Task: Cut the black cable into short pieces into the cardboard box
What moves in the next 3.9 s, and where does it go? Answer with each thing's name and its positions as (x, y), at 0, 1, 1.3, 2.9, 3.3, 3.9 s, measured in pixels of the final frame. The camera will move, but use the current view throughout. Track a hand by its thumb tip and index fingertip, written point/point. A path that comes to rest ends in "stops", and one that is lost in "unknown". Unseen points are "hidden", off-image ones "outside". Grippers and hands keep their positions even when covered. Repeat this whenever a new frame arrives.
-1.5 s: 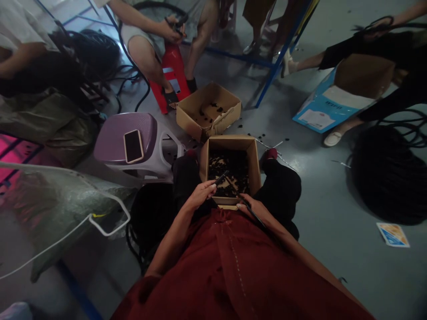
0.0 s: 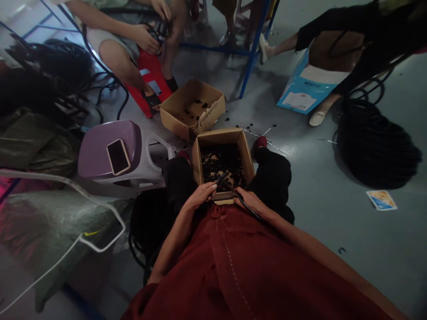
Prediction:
black cable: (220, 181) (217, 186) (217, 185) (224, 186) (227, 177) (232, 185)
black-handled scissors: (237, 195) (237, 196) (237, 195) (252, 161) (300, 142) (273, 160)
left hand: (218, 185)/(217, 192) (220, 188)/(220, 189) (220, 187)/(219, 194) (214, 203)/(217, 198) (178, 207)/(181, 203) (212, 198)/(216, 187)
right hand: (235, 199)/(233, 195) (234, 199)/(233, 195) (236, 199)/(234, 195) (241, 169)/(246, 162) (280, 146)/(288, 142) (257, 170)/(260, 161)

